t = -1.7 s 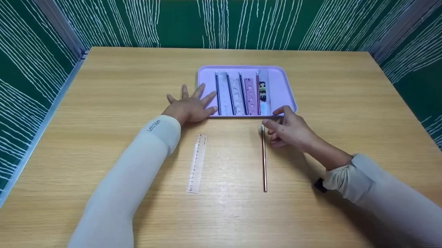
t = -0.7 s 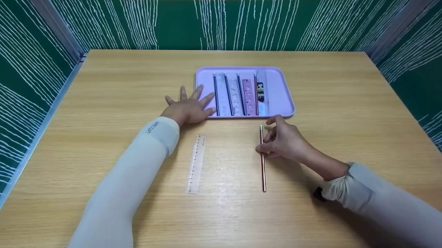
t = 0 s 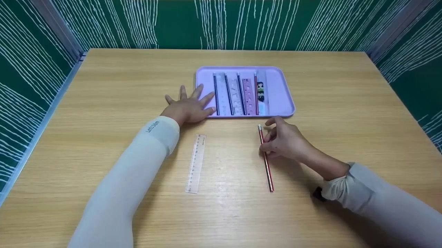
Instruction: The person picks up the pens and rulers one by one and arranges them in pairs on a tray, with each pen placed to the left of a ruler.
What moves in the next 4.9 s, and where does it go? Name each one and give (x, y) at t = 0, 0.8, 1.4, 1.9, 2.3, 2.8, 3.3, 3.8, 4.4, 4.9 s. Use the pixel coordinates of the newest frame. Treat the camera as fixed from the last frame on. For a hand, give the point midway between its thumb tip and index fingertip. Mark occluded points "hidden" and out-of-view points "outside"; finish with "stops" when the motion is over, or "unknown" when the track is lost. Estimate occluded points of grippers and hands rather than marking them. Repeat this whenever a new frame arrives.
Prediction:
red pencil: (266, 158) (272, 157) (273, 155) (271, 144) (274, 131) (272, 126) (274, 109) (275, 95) (276, 87) (272, 90)
right hand: (272, 136) (273, 138) (274, 138) (275, 130) (278, 120) (277, 122) (281, 107) (283, 93) (284, 85) (280, 88)

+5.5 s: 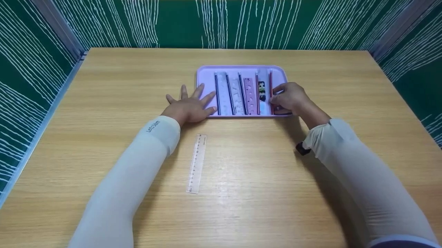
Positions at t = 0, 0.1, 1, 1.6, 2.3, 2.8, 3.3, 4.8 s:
right hand: (280, 94) (279, 95) (280, 95) (281, 93) (267, 97) (246, 114) (230, 128) (211, 147)

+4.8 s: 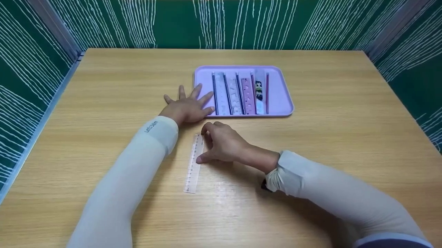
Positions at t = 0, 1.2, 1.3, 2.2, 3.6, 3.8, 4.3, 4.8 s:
clear plastic ruler: (195, 163) (206, 158) (206, 159) (205, 161) (209, 158) (214, 156) (218, 154) (224, 152)
right hand: (209, 147) (209, 152) (209, 156) (223, 153) (215, 159) (219, 158) (223, 155) (223, 143)

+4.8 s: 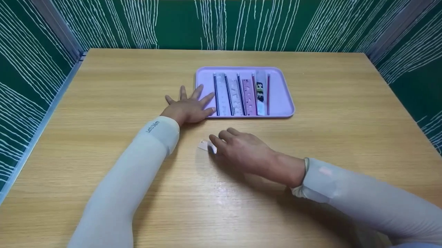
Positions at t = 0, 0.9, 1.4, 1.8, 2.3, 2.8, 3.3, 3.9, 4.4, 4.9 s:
clear plastic ruler: (225, 153) (225, 152) (227, 153) (229, 160) (227, 161) (228, 160) (228, 159) (242, 157) (239, 152) (239, 151)
right hand: (224, 144) (232, 160) (237, 155) (235, 156) (230, 160) (230, 161) (228, 161) (236, 149) (238, 144) (240, 145)

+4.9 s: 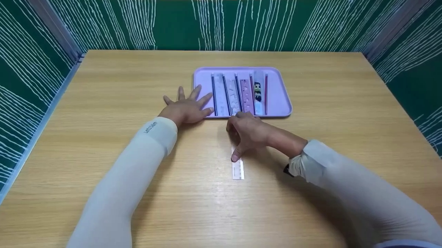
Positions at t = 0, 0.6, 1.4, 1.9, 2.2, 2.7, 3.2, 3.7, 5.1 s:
clear plastic ruler: (237, 151) (235, 148) (233, 147) (234, 147) (236, 147) (236, 146) (235, 141) (238, 132) (266, 103)
right hand: (238, 144) (232, 153) (231, 149) (232, 143) (233, 140) (237, 135) (245, 118) (248, 122) (276, 98)

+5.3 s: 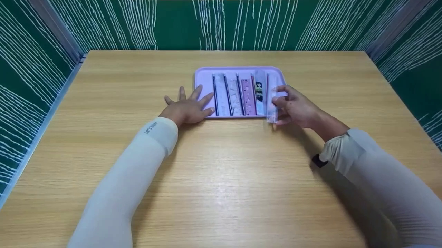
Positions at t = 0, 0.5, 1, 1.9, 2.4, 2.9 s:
clear plastic ruler: (272, 97) (279, 90) (278, 92) (276, 96) stops
right hand: (282, 93) (289, 84) (288, 83) (286, 93) (288, 94) (305, 71)

